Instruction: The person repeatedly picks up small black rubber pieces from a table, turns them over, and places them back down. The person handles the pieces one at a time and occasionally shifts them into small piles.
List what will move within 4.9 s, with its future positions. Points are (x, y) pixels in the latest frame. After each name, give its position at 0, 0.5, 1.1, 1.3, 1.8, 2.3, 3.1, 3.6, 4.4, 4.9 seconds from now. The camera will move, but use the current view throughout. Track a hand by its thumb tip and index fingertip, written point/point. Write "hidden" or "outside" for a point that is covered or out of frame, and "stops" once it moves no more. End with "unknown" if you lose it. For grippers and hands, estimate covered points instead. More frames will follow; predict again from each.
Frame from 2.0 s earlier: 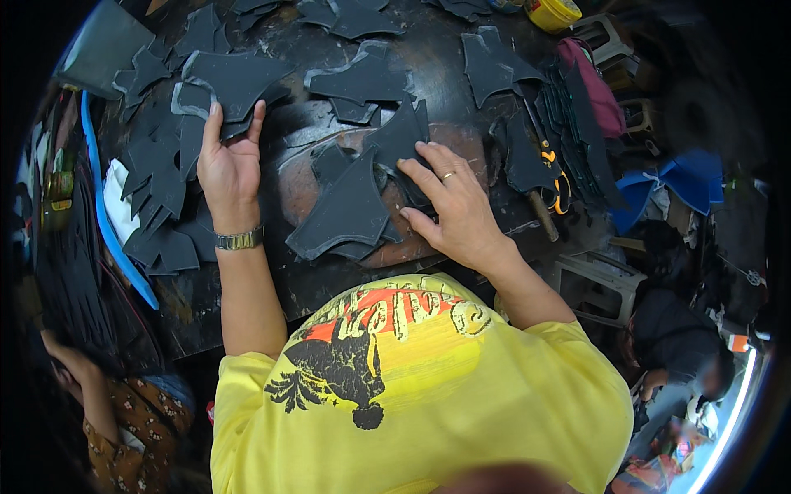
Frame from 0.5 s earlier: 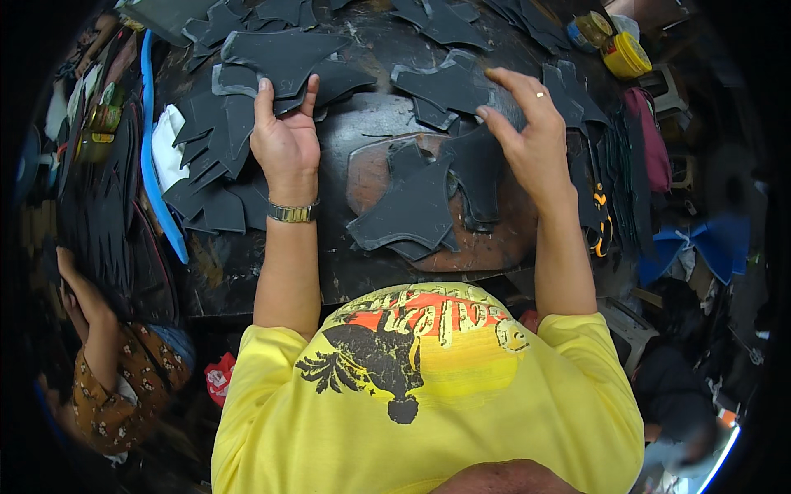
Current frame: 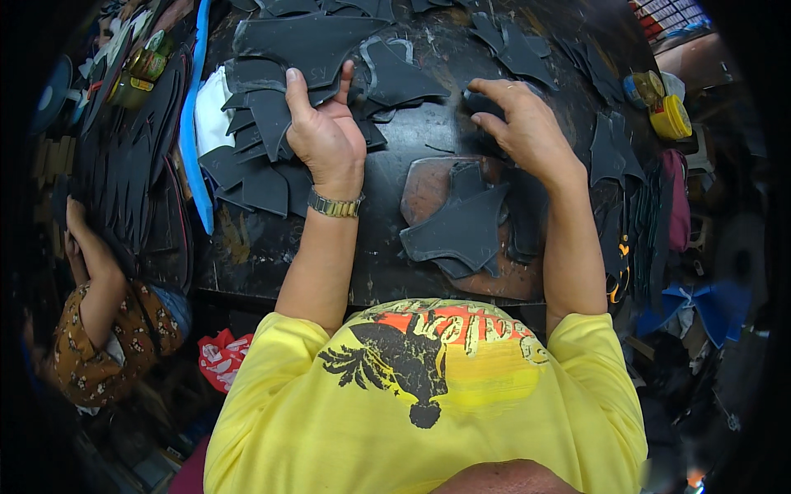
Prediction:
bunch of black rubber pieces: (300, 52) (310, 47) (299, 47) (294, 48) (287, 52) (230, 73) (224, 77) (239, 68) (243, 61) (247, 59)
black rubber piece: (482, 109) (482, 109) (482, 109) (482, 109) (482, 109) (482, 109) (482, 109) (508, 111) (528, 111) (556, 107)
right hand: (483, 114)/(479, 83) (476, 98)/(472, 62) (617, 74)/(616, 62) (615, 132)/(616, 111) (607, 164)/(615, 123) (606, 161)/(613, 112) (538, 88)/(528, 52) (526, 137)/(512, 85) (549, 114)/(543, 99) (565, 111)/(559, 93)

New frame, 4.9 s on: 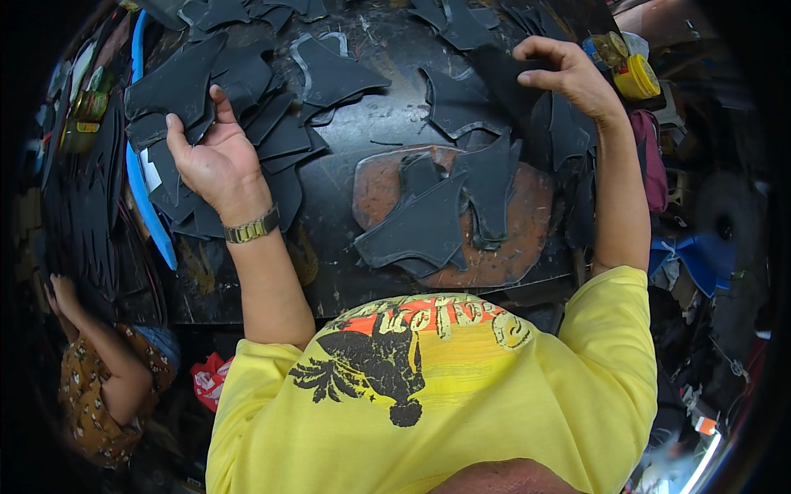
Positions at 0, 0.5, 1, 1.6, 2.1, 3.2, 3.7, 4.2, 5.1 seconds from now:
bunch of black rubber pieces: (174, 86) (180, 87) (183, 85) (199, 77) (197, 80) (210, 79) (216, 77) (223, 73) (227, 74)
black rubber piece: (509, 80) (466, 111) (466, 99) (478, 93) (531, 46) hidden hidden hidden hidden
small stack of black rubber pieces: (460, 104) (460, 104) (464, 120) (478, 111) (538, 65) (555, 7) (565, 8) (581, 15) (572, 13)
left hand: (166, 119)/(174, 97) (169, 115)/(175, 93) (173, 113)/(181, 91) (180, 111)/(191, 91) (185, 108)/(195, 90) (197, 111)/(206, 93) (203, 108)/(211, 91) (207, 106)/(217, 90) (210, 105)/(218, 90)
right hand: (520, 82)/(512, 64) (485, 107)/(478, 78) (491, 113)/(472, 82) (496, 111)/(487, 78) (539, 65)/(543, 19) (572, 14)/(595, 20) (544, 13)/outside (542, 35)/(548, 25) (584, 33)/(583, 25)

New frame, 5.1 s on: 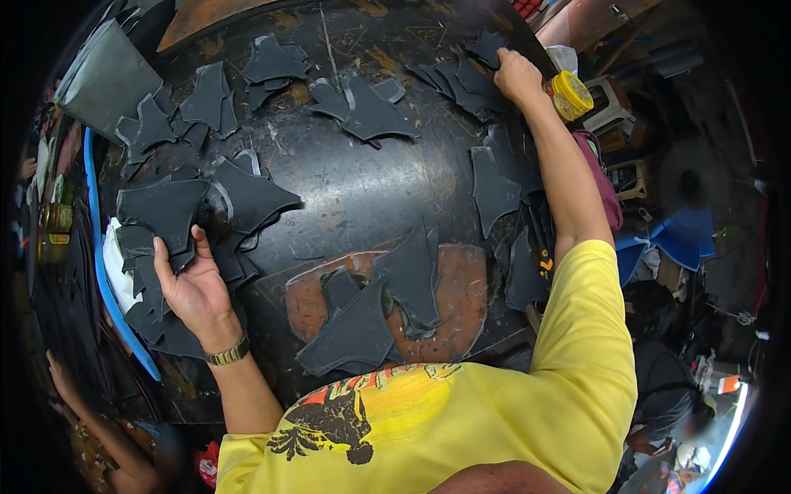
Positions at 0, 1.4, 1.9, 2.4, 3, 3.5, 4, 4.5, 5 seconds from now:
bunch of black rubber pieces: (162, 210) (171, 208) (172, 207) (173, 205) (174, 205) stops
small stack of black rubber pieces: (487, 48) (490, 48) (496, 52) (502, 56) stops
left hand: (154, 244)/(158, 225) (161, 243)/(166, 223) (163, 240)/(168, 221) stops
right hand: (502, 67)/(501, 57) (509, 65)/(505, 54) (510, 70)/(504, 63) (480, 100)/(487, 72) (455, 105)/(468, 73) (486, 75)/(484, 67) (472, 96)/(479, 71) (497, 84)/(493, 63) (484, 87)/(482, 64)

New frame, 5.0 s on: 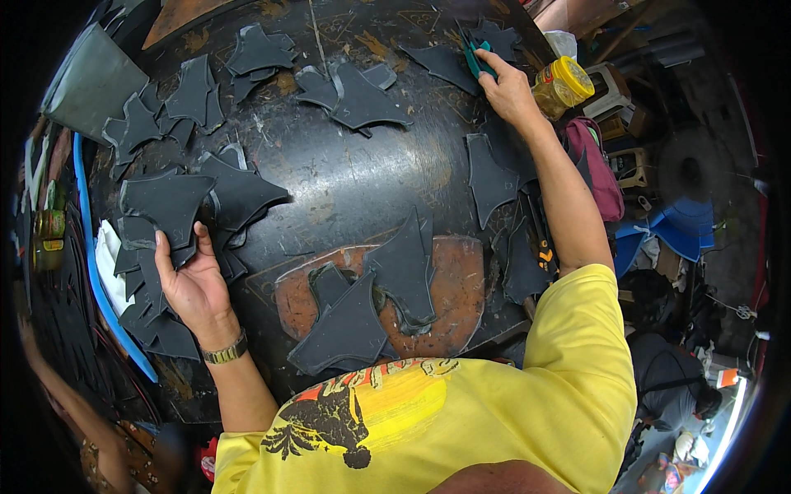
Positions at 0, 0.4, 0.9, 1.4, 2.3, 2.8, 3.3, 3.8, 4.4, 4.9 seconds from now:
black rubber piece: (475, 58) (466, 71) (456, 67) (456, 66) (429, 170) stops
black rubber piece: hidden hidden hidden hidden (464, 77) (467, 75) (472, 70) (462, 144) (427, 170) (434, 165)
right hand: (480, 72)/(477, 48) (469, 80)/(480, 39) (467, 94)/(476, 48) (471, 90)/(483, 47) (474, 102)/(481, 64) (480, 96)/(486, 61) (497, 84)/(491, 65) (488, 133)/(473, 120) (457, 154)/(443, 144) (463, 152)/(451, 140)

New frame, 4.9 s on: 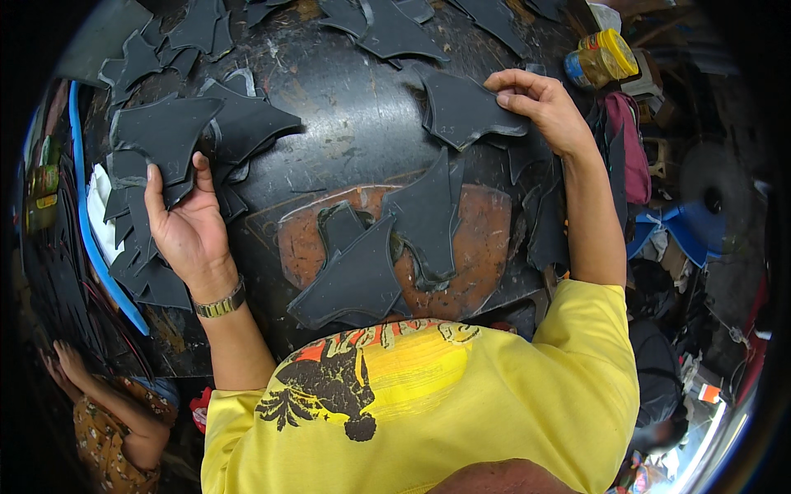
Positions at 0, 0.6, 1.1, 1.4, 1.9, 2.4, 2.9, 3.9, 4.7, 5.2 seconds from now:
bunch of black rubber pieces: (163, 131) (168, 134) (170, 135) (167, 135) (169, 133) (171, 132) (173, 132) (175, 131) (180, 130) (181, 129)
black rubber piece: (467, 110) (499, 43) outside (545, 1) hidden hidden hidden hidden hidden hidden
black rubber piece: (492, 17) (492, 17) (492, 17) (492, 17) (494, 8) (499, 9) (501, 16) (531, 18) (490, 12) (487, 13)
right hand: (500, 101)/(488, 87) (526, 70)/(518, 43) (552, 11)/outside (528, 14)/(548, 4) (496, 45)/(515, 10) (499, 46)/(528, 4) (511, 44)/(530, 14) (544, 34)/(544, 30) (501, 30)/(521, 22) (491, 36)/(518, 13)

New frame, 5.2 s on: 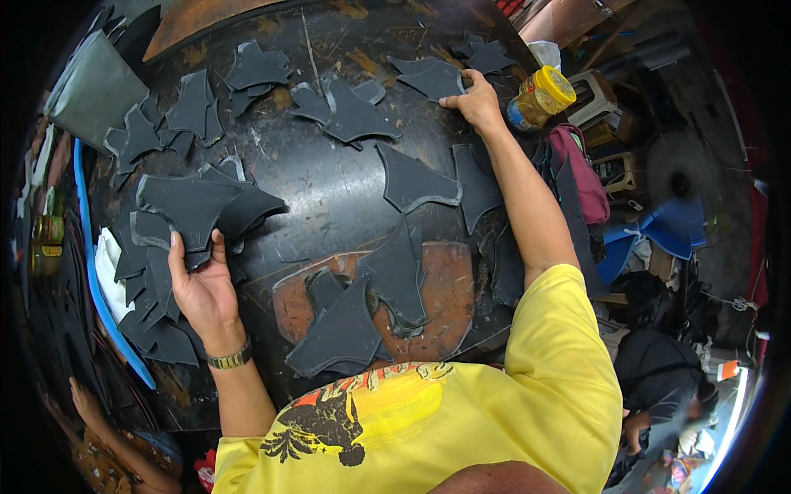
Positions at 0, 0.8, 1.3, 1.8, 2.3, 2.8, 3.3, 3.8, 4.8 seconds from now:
bunch of black rubber pieces: (185, 206) (190, 206) (197, 205) (198, 206) (198, 206) (202, 206) (200, 205) (200, 205) (208, 201)
small stack of black rubber pieces: (486, 54) (475, 49) (481, 37) (483, 44) (486, 49) (482, 51) (474, 62) stops
black rubber piece: (435, 79) (432, 98) (432, 98) (432, 98) (432, 98) (432, 98) (432, 98) (453, 66) hidden
left hand: (171, 238)/(177, 223) (173, 240)/(180, 223) (177, 241)/(183, 225) (179, 241)/(184, 226) (180, 241)/(185, 225) (182, 240)/(186, 224) (179, 239)/(185, 222) (180, 236)/(187, 220) (185, 232)/(190, 214)
right hand: (441, 101)/(463, 72) (451, 69)/(471, 49) (481, 44)/(485, 39) (490, 34)/(497, 38) (498, 33)/(502, 36) (495, 56)/(498, 39) (465, 80)/(465, 45) (459, 79)/(459, 70) (425, 189)/(411, 148)

